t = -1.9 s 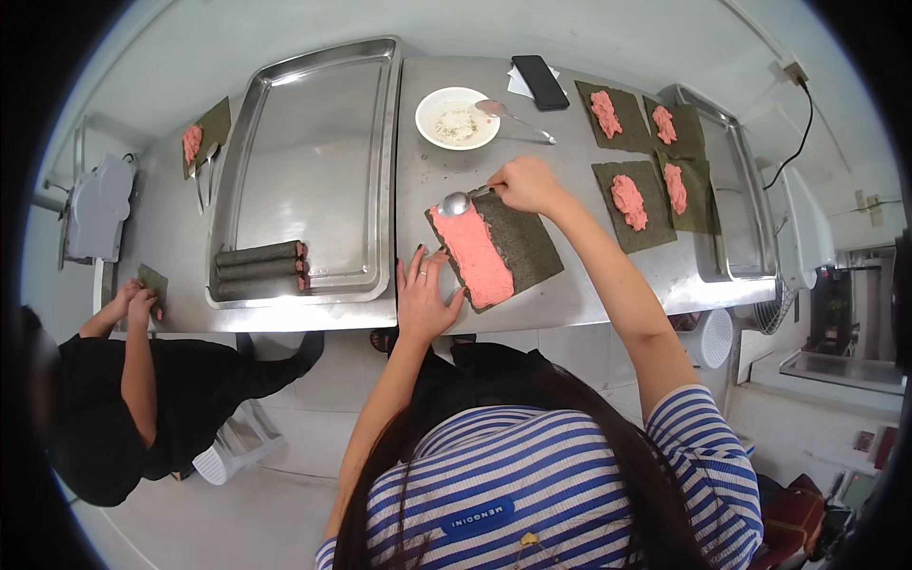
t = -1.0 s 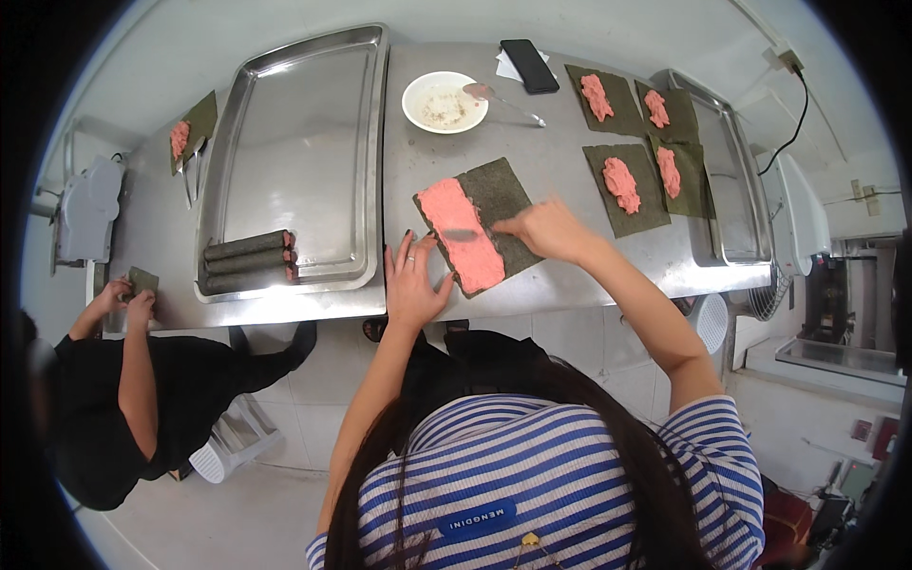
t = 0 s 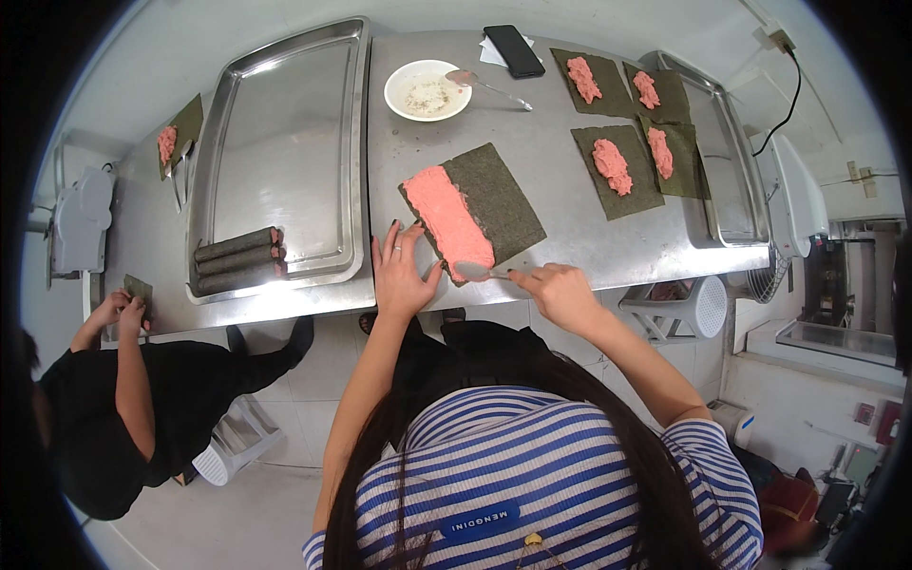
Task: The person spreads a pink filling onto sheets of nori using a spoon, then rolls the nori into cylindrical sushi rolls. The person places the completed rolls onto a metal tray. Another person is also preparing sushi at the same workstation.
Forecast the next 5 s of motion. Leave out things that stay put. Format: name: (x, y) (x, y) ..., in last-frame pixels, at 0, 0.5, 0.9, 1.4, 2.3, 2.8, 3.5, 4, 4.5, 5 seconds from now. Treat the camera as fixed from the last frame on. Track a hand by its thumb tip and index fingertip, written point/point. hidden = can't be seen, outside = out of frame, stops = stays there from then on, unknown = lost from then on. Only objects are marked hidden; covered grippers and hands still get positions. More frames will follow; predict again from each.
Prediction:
metal spoon: (494, 275) (503, 272) (508, 250) (501, 265) (476, 213) (491, 217) (457, 151) (473, 170) (500, 222) (528, 242)
right hand: (536, 289)/(515, 273) (536, 279)/(522, 268) (559, 253)/(540, 241) (539, 258)/(535, 257) (497, 197)/(505, 197) (514, 204)/(520, 202) (481, 147)/(489, 150) (498, 176)/(495, 182) (525, 228)/(528, 239) (559, 254)/(547, 250)

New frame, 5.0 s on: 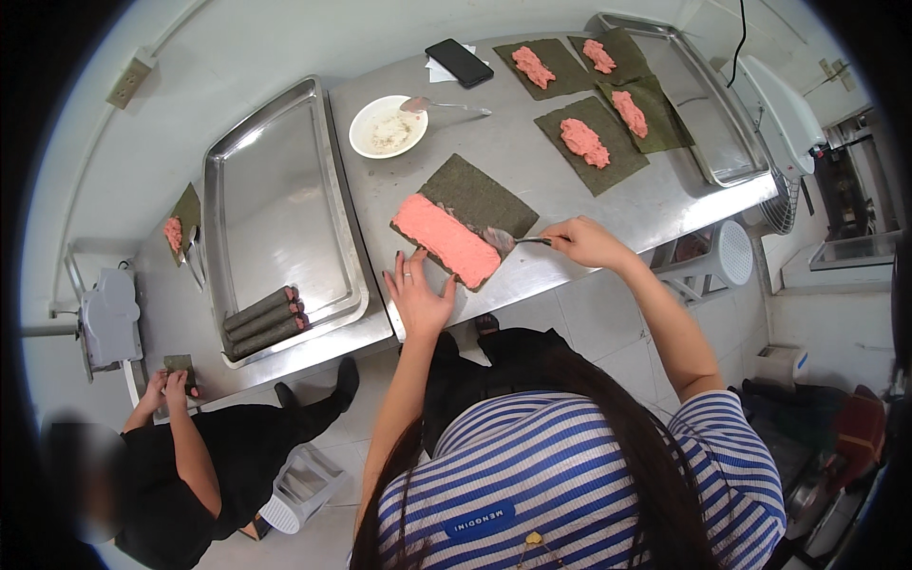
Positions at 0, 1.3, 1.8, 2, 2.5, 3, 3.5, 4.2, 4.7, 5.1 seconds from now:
metal spoon: (520, 239) (488, 247) (479, 238) (479, 238) (466, 224) (454, 224) (434, 225) (432, 206) (487, 266) (476, 220)
right hand: (553, 243)/(541, 242) (525, 270)/(505, 249) (513, 265)/(498, 241) (509, 264)/(494, 243) (491, 243)/(479, 226) (480, 241)/(467, 226) (454, 241)/(450, 228) (458, 216)/(447, 209) (521, 270)/(490, 260) (510, 221)/(491, 214)

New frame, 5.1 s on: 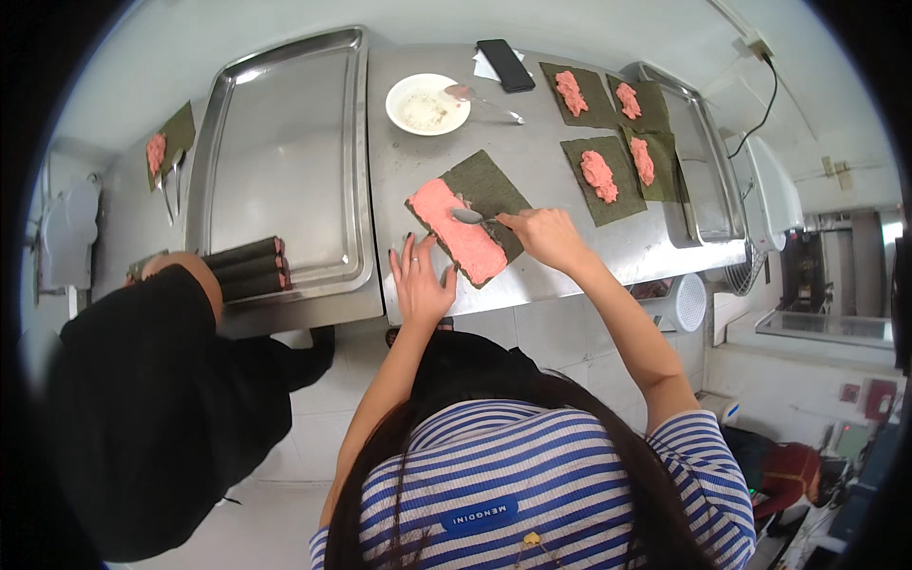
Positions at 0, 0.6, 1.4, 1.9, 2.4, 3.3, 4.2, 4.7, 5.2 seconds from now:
metal spoon: (487, 219) (510, 222) (441, 173) (469, 196) (471, 190) (468, 183) (537, 253) (553, 256) (528, 286)
right hand: (521, 229)/(503, 218) (541, 225)/(534, 228) (458, 166)/(463, 165) (480, 186)/(486, 184) (485, 178)/(488, 176) (487, 184)/(487, 195) (551, 260)/(551, 266) (567, 264)/(566, 270) (539, 298)/(537, 291)

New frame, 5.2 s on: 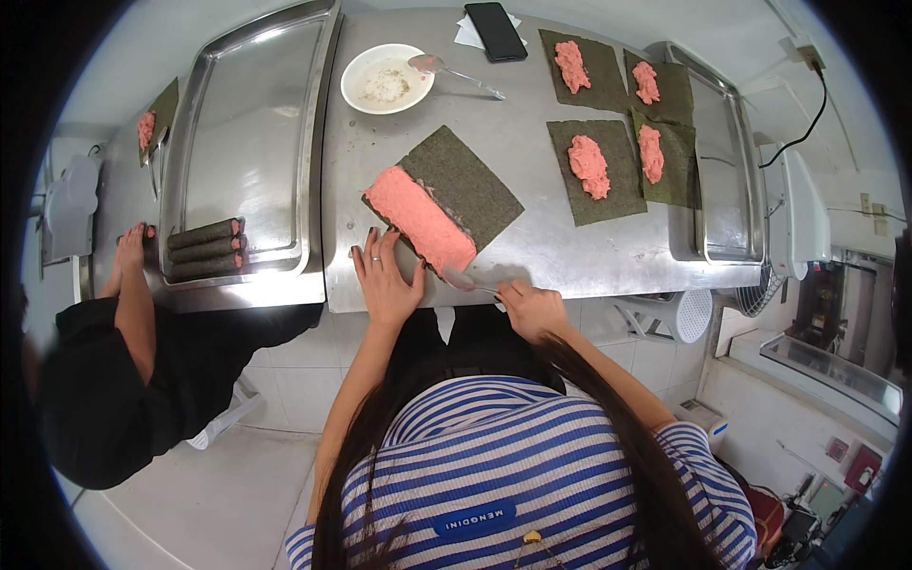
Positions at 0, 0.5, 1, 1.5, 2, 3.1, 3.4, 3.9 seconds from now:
metal spoon: (480, 288) (476, 288) (467, 223) (444, 106) stops
left hand: (420, 263)/(394, 233) (420, 262)/(395, 233) (420, 262)/(396, 233) (403, 261)/(379, 239) (390, 254)/(373, 240) (378, 219)/(390, 222) (385, 212)/(390, 222) (399, 210)/(398, 208)
right hand: (500, 298)/(501, 290) (498, 295)/(497, 286) (500, 231)/(493, 224) (464, 120)/(455, 121) (472, 302)/(459, 292) (456, 297)/(457, 287) (450, 291)/(456, 278) (469, 262)/(474, 258)

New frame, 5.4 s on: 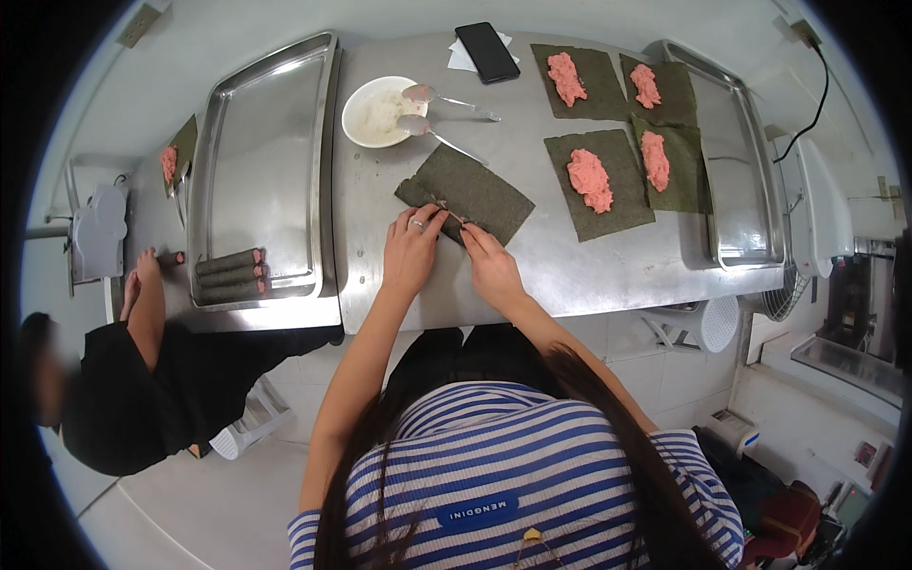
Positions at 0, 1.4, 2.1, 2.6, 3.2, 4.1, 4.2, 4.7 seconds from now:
nori sheet with pink filling: (465, 198) (468, 192) (472, 240) stops
left hand: (432, 235)/(443, 211) (430, 215)/(440, 197) (436, 270)/(439, 252) (425, 273)/(433, 253) (424, 266)/(434, 253) (436, 263)/(446, 247) (435, 262)/(444, 248) (436, 258)/(443, 236)
right hand: (475, 255)/(465, 232) (470, 232)/(466, 208) (505, 277)/(501, 256) (512, 283)/(510, 259) (518, 282)/(517, 263) (481, 271)/(479, 250) (492, 273)/(491, 252) (516, 273)/(515, 251)

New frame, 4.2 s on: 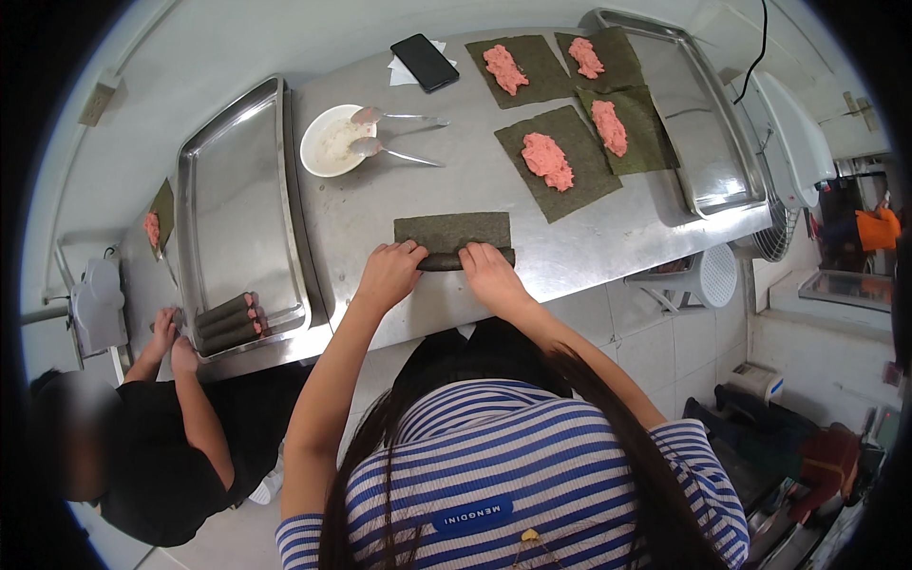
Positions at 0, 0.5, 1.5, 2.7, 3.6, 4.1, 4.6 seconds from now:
left hand: (415, 273)/(420, 258) (415, 269)/(418, 247) (413, 265)/(415, 250) (419, 257)/(418, 243) (422, 251)/(423, 229) (421, 249)/(421, 235) (411, 249)/(413, 224)
right hand: (472, 272)/(466, 252) (494, 267)/(489, 246) (497, 261)/(493, 245) (488, 250)/(482, 234) (464, 247)/(456, 229) (498, 240)/(495, 230) (472, 250)/(464, 237)

